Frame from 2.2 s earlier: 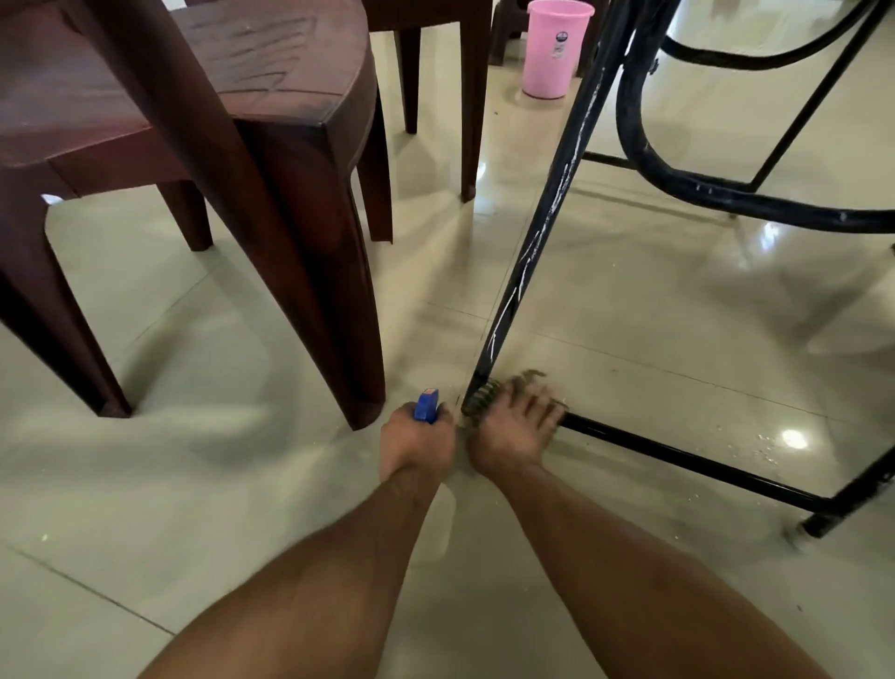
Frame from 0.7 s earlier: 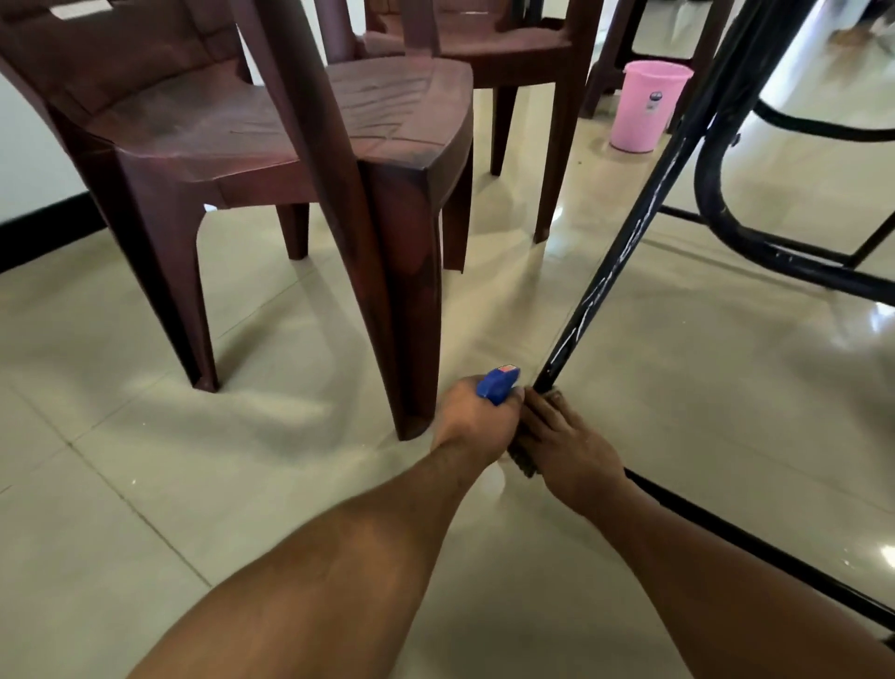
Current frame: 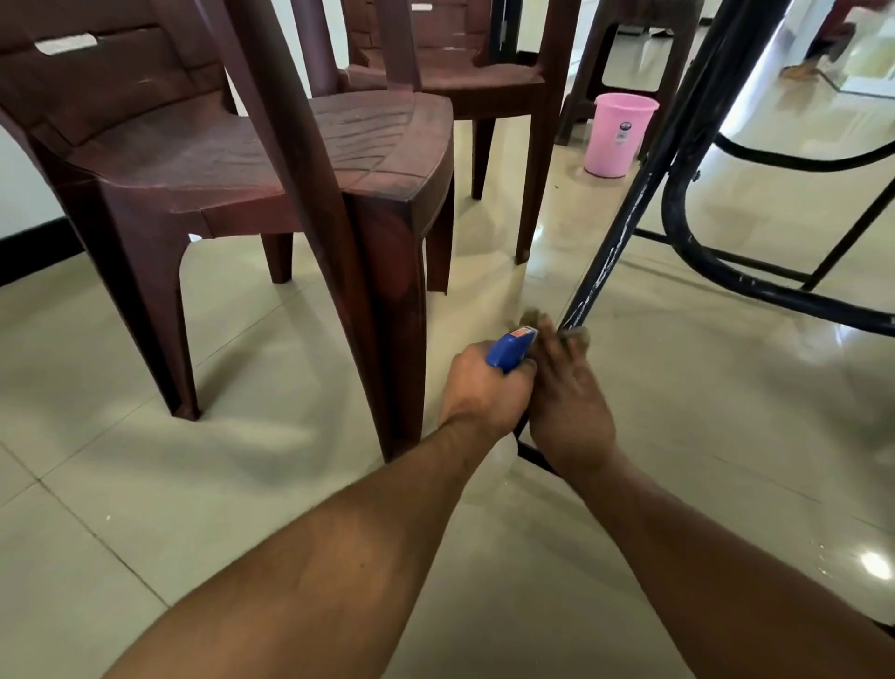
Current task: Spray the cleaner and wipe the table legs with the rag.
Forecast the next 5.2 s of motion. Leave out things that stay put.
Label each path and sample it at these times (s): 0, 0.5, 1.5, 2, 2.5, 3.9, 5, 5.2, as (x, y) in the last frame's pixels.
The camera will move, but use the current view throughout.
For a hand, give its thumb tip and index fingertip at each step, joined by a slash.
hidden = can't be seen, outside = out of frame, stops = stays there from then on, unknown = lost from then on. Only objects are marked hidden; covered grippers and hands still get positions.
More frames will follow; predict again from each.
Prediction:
spray bottle with blue nozzle: (509, 351) (527, 329) (559, 225) (531, 226) (532, 216) (499, 335) (460, 361) (480, 369)
green checked rag: (551, 343) (568, 338) (593, 246) (609, 191) (642, 120) (592, 328) (504, 468) (501, 469)
left hand: (530, 359)/(525, 364) (559, 339)/(551, 342) (582, 249)/(580, 241) (563, 241)/(567, 234) (565, 227)/(569, 220) (522, 348)/(524, 342) (477, 369)/(469, 375) (497, 380)/(485, 389)
right hand: (534, 387)/(524, 339) (551, 367)/(531, 332) (579, 324)/(555, 302) (624, 225)/(597, 163) (670, 173)/(658, 83) (566, 316)/(572, 313) (493, 506)/(478, 459) (487, 496)/(480, 488)

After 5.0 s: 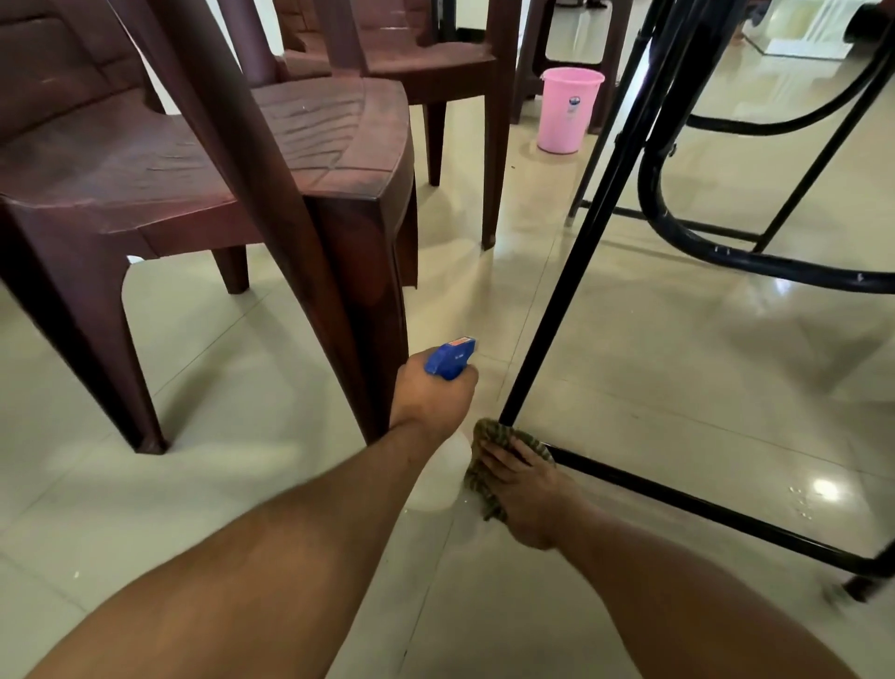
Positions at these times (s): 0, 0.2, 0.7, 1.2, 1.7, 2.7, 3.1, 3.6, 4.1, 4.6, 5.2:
spray bottle with blue nozzle: (447, 361) (469, 367) (722, 418) (855, 522) outside outside outside outside outside outside outside
green checked rag: (501, 462) (498, 463) (847, 620) outside outside outside outside outside outside outside outside
left hand: (466, 367)/(458, 375) (487, 376)/(476, 387) (742, 446)/(732, 451) (875, 551)/(846, 551) outside/(892, 534) outside outside outside outside outside outside
right hand: (494, 502)/(473, 456) (488, 494)/(479, 485) (874, 581)/(840, 597) outside outside outside outside outside outside outside outside

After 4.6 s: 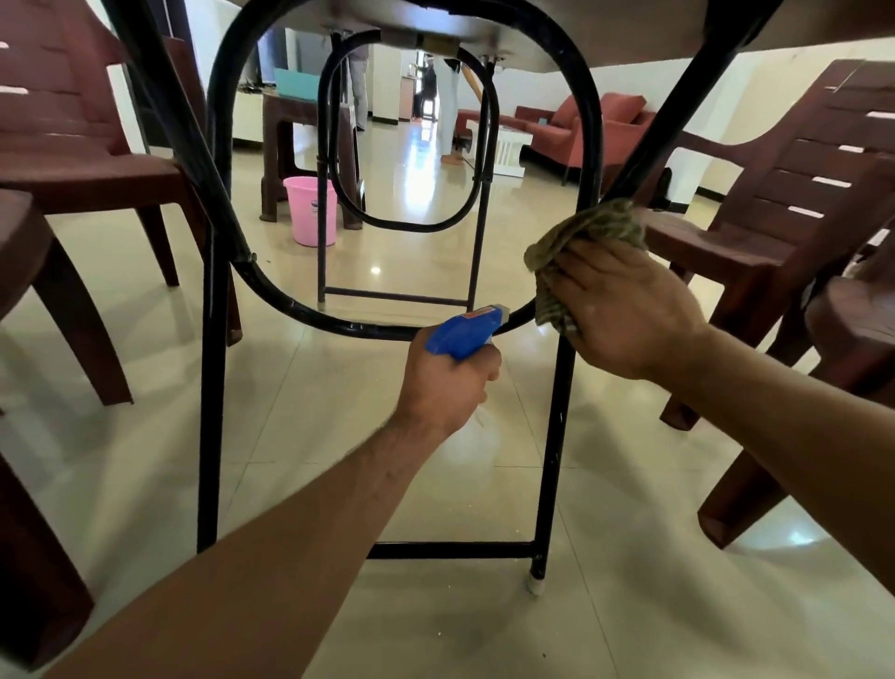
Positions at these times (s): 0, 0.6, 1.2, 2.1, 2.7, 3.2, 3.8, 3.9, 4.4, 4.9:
spray bottle with blue nozzle: (463, 335) (465, 339) (473, 351) (465, 378) (475, 384) (462, 394) (477, 428) (477, 433) (467, 437) (457, 456)
green checked rag: (580, 256) (599, 224) (566, 319) (557, 292) (553, 338) (546, 437) (536, 534) (543, 478) (536, 544) (450, 613)
left hand: (488, 351)/(499, 325) (488, 356)/(496, 326) (493, 373)/(483, 381) (484, 394)/(485, 400) (496, 400)/(502, 407) (478, 409)/(477, 421) (491, 450)/(486, 459) (489, 455)/(486, 465) (480, 458)/(481, 468) (472, 475)/(467, 481)
right hand: (566, 297)/(562, 252) (547, 301)/(571, 272) (546, 364)/(544, 303) (601, 240)/(595, 241) (535, 345)/(578, 309) (533, 473)/(539, 426) (552, 564)/(531, 527) (546, 513)/(533, 481) (525, 531)/(526, 531) (453, 593)/(451, 587)

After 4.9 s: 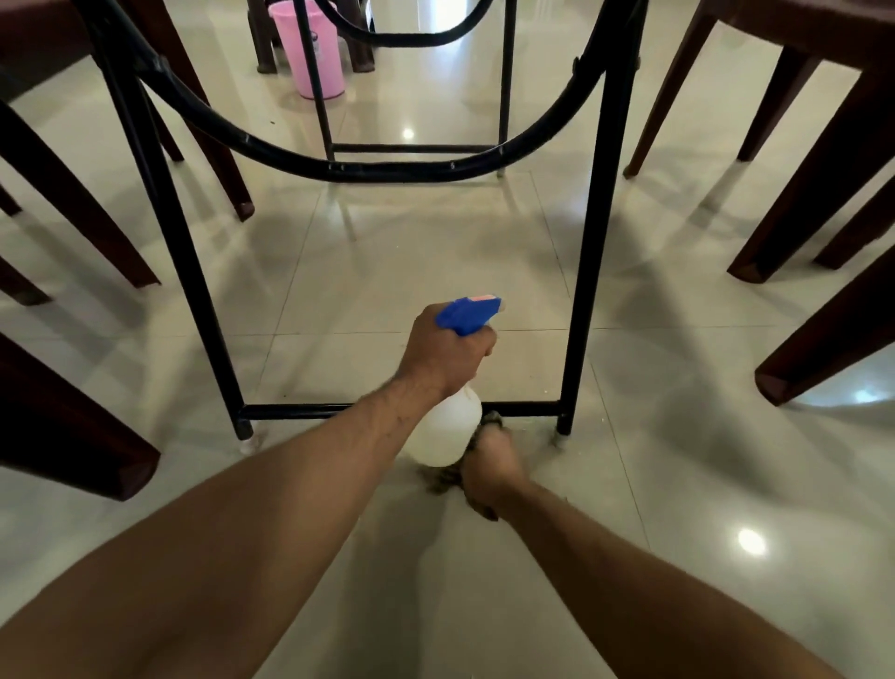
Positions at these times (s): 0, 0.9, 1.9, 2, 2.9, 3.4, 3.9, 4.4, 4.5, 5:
spray bottle with blue nozzle: (466, 315) (335, 476) hidden hidden hidden hidden outside outside outside outside
green checked rag: (468, 465) (501, 467) hidden hidden hidden outside outside outside outside outside
left hand: (483, 335)/(479, 341) (408, 514)/(321, 556) unknown
right hand: (471, 449)/(470, 443) (490, 423)/(464, 467) unknown

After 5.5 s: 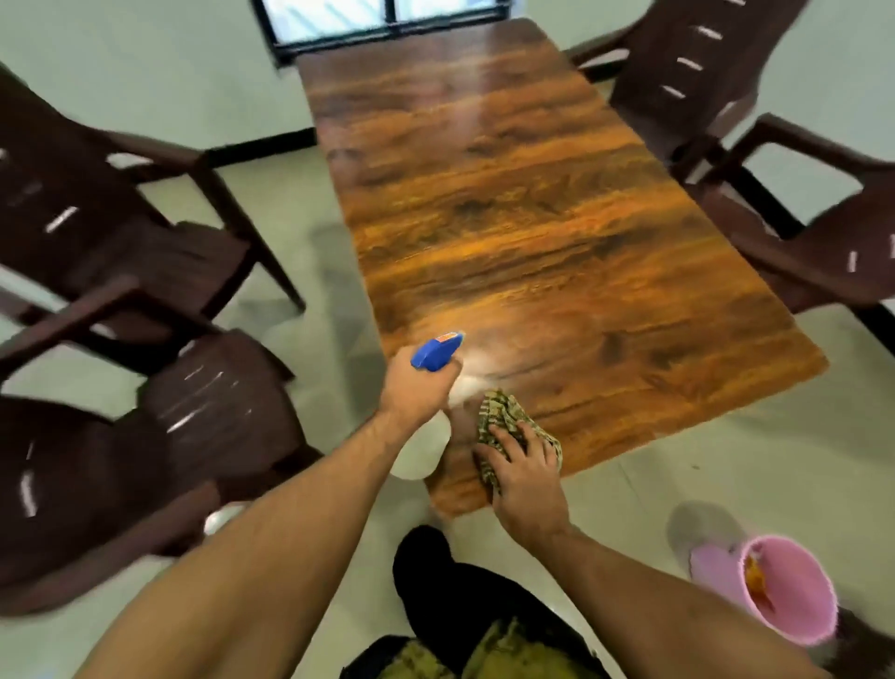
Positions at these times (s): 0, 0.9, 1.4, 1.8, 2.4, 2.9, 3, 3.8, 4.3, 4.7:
spray bottle with blue nozzle: (435, 353) (508, 554) (462, 467) (453, 441) (453, 409) (459, 408) (459, 412) (444, 421) (445, 421) (452, 417)
green checked rag: (512, 437) (546, 504) (510, 467) (506, 426) (492, 382) (472, 365) (472, 369) (450, 372) (451, 351) (459, 375)
left hand: (450, 365)/(435, 378) (523, 553)/(519, 560) (474, 466)/(466, 465) (460, 437)/(459, 445) (466, 402)/(464, 406) (468, 406)/(465, 408) (469, 407)/(467, 411) (455, 414)/(456, 417) (455, 414)/(454, 414) (462, 410)/(462, 416)
right hand: (499, 495)/(478, 459) (559, 495)/(537, 499) (513, 467)/(498, 447) (507, 421)/(505, 420) (492, 385)/(496, 371) (481, 375)/(470, 361) (483, 377)/(468, 364) (453, 387)/(447, 365) (458, 373)/(454, 350) (476, 378)/(460, 369)

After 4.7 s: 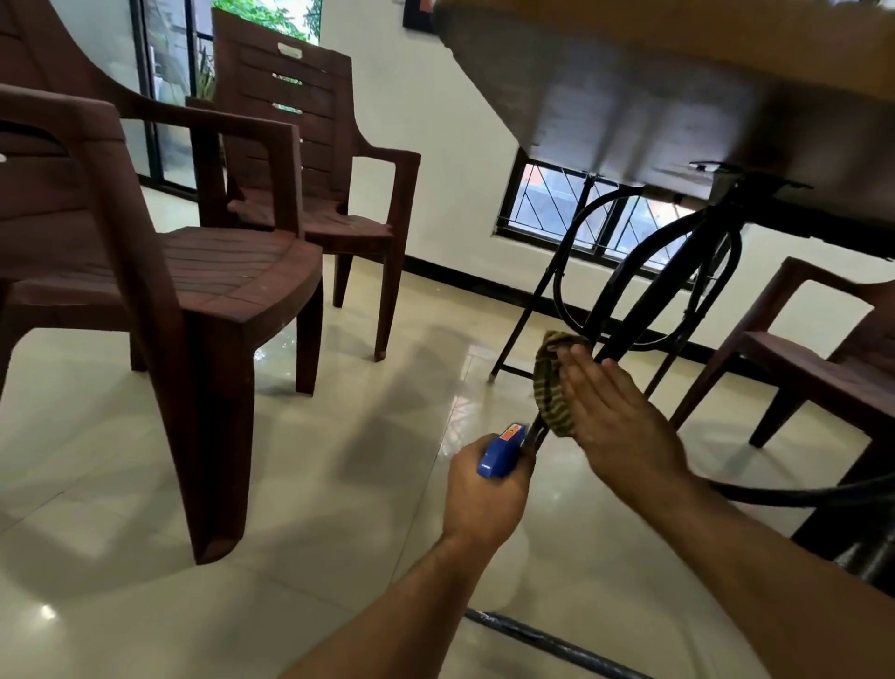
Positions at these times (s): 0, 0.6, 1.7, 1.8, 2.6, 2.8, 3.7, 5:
spray bottle with blue nozzle: (502, 452) (477, 494) (480, 510) (477, 510) (457, 544) (447, 553) (431, 552) outside
green checked rag: (559, 381) (516, 451) (522, 450) (519, 447) (504, 518) (482, 519) (461, 600) outside
left hand: (530, 449)/(522, 465) (506, 498)/(493, 509) (506, 514)/(496, 526) (503, 513)/(496, 523) (479, 553)/(480, 559) (472, 559)/(471, 567) (453, 555)/(448, 553) outside
right hand: (586, 413)/(570, 362) (538, 456)/(513, 416) (540, 474)/(513, 424) (527, 480)/(493, 431) (490, 552)/(477, 496) (471, 575)/(462, 516) (435, 637)/(433, 594) outside

